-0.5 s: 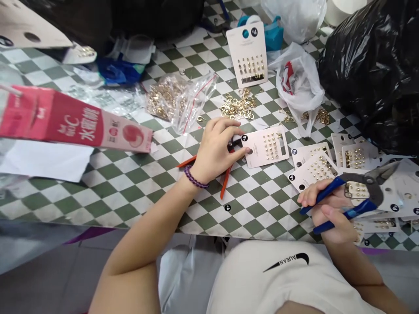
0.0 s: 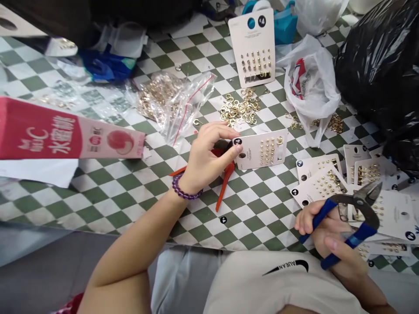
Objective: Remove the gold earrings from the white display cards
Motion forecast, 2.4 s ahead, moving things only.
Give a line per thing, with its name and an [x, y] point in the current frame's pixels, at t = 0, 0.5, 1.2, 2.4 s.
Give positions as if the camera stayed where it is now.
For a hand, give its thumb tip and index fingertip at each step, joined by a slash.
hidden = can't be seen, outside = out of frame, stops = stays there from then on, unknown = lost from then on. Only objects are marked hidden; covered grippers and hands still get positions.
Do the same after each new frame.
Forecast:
blue-handled pliers: [350, 214] [333, 215] [325, 202] [326, 206]
left hand: [241, 145]/[238, 141] [238, 144]/[238, 137] [236, 166]/[253, 169] [243, 198]/[215, 216]
right hand: [330, 238]/[314, 214] [316, 243]/[302, 216] [316, 228]/[298, 208] [315, 232]/[298, 212]

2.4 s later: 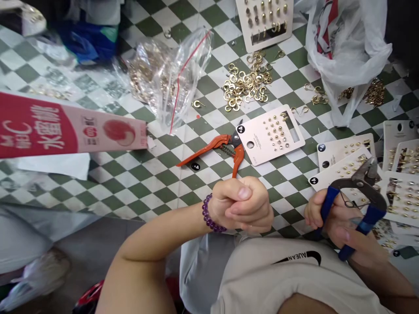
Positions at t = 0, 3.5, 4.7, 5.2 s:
blue-handled pliers: [355, 199] outside [388, 245] [383, 241]
left hand: [257, 195]/[227, 212] [238, 108]/[245, 105] [232, 106]/[229, 105] [236, 105]/[235, 102]
right hand: [339, 227]/[318, 204] [413, 278]/[372, 210] [358, 283]/[330, 225] [356, 279]/[326, 223]

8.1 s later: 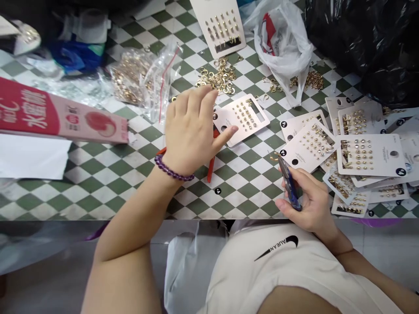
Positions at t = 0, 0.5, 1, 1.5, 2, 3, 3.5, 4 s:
blue-handled pliers: [289, 181] [293, 179] [291, 171] [299, 139] [297, 137] [285, 130] [286, 131] [282, 131]
white display card with gold earrings: [242, 119] [241, 119] [243, 111] [231, 99] [231, 101] [245, 122] [247, 124] [245, 128]
small gold hoop earring: [276, 157] [283, 151] [277, 143] [272, 137] [273, 137] [261, 130] hidden hidden
left hand: [239, 132]/[222, 98] [232, 126]/[228, 109] [236, 129]/[234, 101] [229, 118]/[218, 91] [228, 120]/[218, 93] [235, 134]/[249, 118] [236, 138]/[253, 124] [238, 138]/[252, 129]
right hand: [277, 199]/[278, 171] [279, 195]/[282, 167] [280, 183]/[284, 158] [311, 152]/[298, 129] [292, 127]/[305, 133] [298, 122]/[299, 133] [286, 134]/[294, 129] [301, 135]/[288, 120]

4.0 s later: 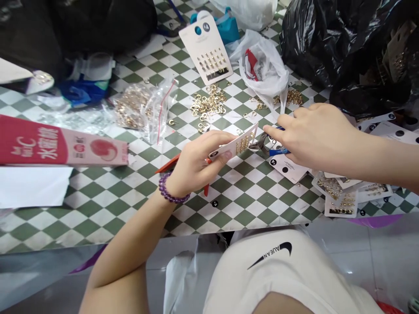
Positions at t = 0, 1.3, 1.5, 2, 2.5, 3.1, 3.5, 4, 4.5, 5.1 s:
blue-handled pliers: [270, 142] [295, 155] [303, 157] [310, 156] [299, 146] [280, 110] [293, 96] [276, 84] [320, 99] [314, 99]
white display card with gold earrings: [236, 143] [264, 144] [270, 140] [273, 142] [253, 123] [166, 73] [165, 87] [176, 94] [183, 95] [189, 97]
left hand: [230, 153]/[241, 144] [231, 148]/[229, 150] [246, 160]/[241, 159] [249, 155]/[238, 164] [237, 142]/[232, 142] [206, 121]/[197, 131] [207, 128]/[199, 137] [214, 134]/[205, 146] [218, 138]/[208, 145] [220, 138]/[211, 147]
right hand: [287, 145]/[274, 132] [273, 163]/[276, 145] [272, 165]/[278, 153] [272, 170]/[282, 161] [254, 166]/[260, 147] [284, 129]/[280, 101] [293, 110]/[303, 91] [283, 102]/[284, 72] [328, 100]/[326, 82] [316, 103]/[318, 80]

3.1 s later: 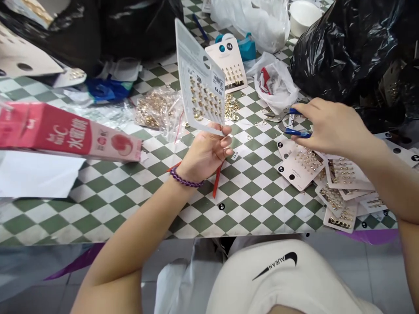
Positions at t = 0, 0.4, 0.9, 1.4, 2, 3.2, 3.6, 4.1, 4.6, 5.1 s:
blue-handled pliers: [289, 122] [300, 111] [288, 99] [326, 115] [320, 114] stops
white display card with gold earrings: [201, 83] [198, 95] [208, 101] [213, 102] [216, 104] [218, 104] [220, 104] [222, 105] stops
left hand: [228, 126]/[216, 135] [229, 132]/[218, 141] [235, 138]/[223, 148] [237, 142]/[226, 148] [239, 142]/[228, 150] stops
right hand: [293, 139]/[290, 114] [300, 123]/[309, 107] [294, 115]/[295, 90] [333, 117]/[330, 101] [322, 118]/[324, 99] [318, 121]/[326, 101] [320, 125]/[322, 98] [317, 122]/[326, 100] [313, 126]/[324, 101] [310, 122]/[326, 101]

